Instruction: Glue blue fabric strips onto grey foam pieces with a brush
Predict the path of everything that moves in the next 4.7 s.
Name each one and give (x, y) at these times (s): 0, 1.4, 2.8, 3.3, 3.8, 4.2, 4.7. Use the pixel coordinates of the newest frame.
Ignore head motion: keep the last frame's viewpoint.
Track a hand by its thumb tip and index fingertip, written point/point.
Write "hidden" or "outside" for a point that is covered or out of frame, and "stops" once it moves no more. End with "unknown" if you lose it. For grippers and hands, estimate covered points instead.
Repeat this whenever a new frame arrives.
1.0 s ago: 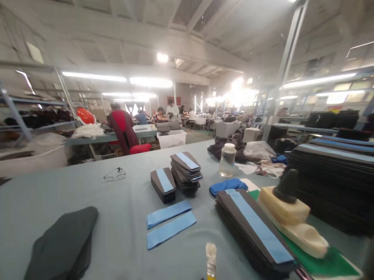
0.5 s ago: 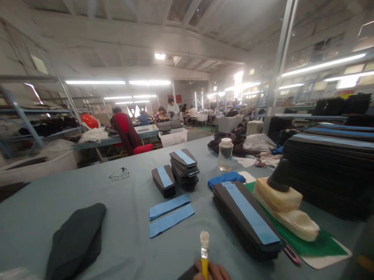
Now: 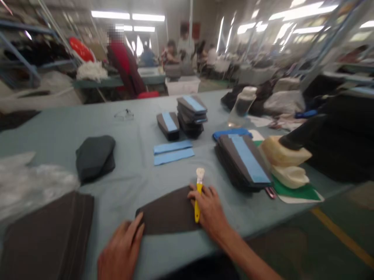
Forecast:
yellow-handled glue brush: (199, 194) (178, 206) (198, 199) (201, 205) (163, 221) (159, 214) (162, 217)
right hand: (197, 202)/(190, 203) (175, 214)/(166, 211) (195, 207)/(186, 202) (194, 209)/(191, 204) (164, 211)/(161, 221) (153, 208)/(152, 218) (155, 210)/(155, 222)

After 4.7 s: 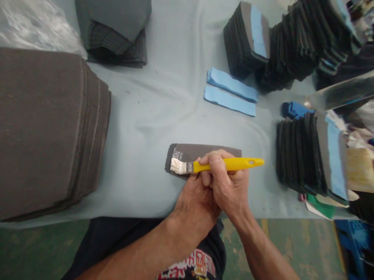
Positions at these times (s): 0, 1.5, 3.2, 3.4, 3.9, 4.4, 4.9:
yellow-handled glue brush: (216, 165) (304, 185) (304, 201) (294, 202) (278, 196) (294, 199) (345, 166)
light blue fabric strip: (230, 101) (230, 101) (230, 101) (230, 101) (230, 101) (233, 97) (242, 98)
left hand: (221, 190)/(227, 169) (225, 191)/(223, 161) unknown
right hand: (208, 151)/(200, 163) (319, 172)/(282, 179) (347, 207)/(290, 194) (330, 199)/(286, 192) (297, 192)/(268, 192) (312, 196)/(278, 195) (343, 154)/(321, 150)

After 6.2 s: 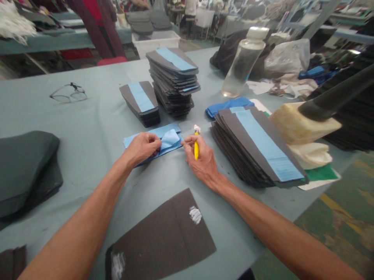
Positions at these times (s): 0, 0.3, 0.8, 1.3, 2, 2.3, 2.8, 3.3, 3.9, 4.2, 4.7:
yellow-handled glue brush: (196, 144) (191, 141) (185, 140) (189, 139) (182, 145) (181, 145) (175, 148) (171, 147) (167, 144) (175, 140) hidden
light blue fabric strip: (165, 142) (164, 141) (163, 141) (165, 142) (165, 145) (164, 143) (142, 135) (78, 140) outside outside hidden
left hand: (166, 142)/(159, 149) (165, 141)/(158, 148) (164, 142)/(158, 148) (163, 146)/(160, 149) (165, 144)/(158, 149) (165, 141)/(158, 148) (137, 134)/(133, 143) (33, 130)/(35, 145) unknown
right hand: (184, 143)/(185, 143) (178, 147)/(181, 140) (175, 145)/(176, 139) (177, 143)/(180, 139) (177, 150)/(174, 146) (179, 154)/(175, 147) (175, 156)/(169, 154) (168, 153)/(165, 152) (158, 152)/(163, 147) (153, 146)/(160, 146) unknown

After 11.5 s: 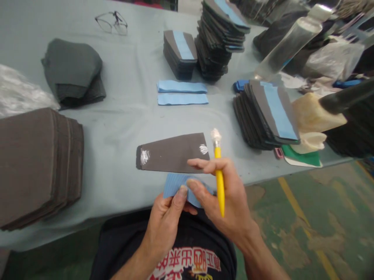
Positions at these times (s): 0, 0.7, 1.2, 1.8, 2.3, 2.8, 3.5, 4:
yellow-handled glue brush: (219, 171) (164, 143) (154, 142) (153, 141) (152, 141) (155, 138) stops
light blue fabric strip: (186, 188) (153, 164) (148, 161) stops
left hand: (187, 188)/(197, 205) (149, 193)/(151, 180) (142, 188)/(143, 177) (141, 187)/(143, 176) (145, 182)/(147, 170) (145, 181)/(146, 172) stops
right hand: (191, 179)/(204, 175) (148, 155)/(154, 152) (144, 154)/(146, 151) (144, 153)/(147, 151) (143, 154)/(147, 150) (145, 152)/(146, 149) stops

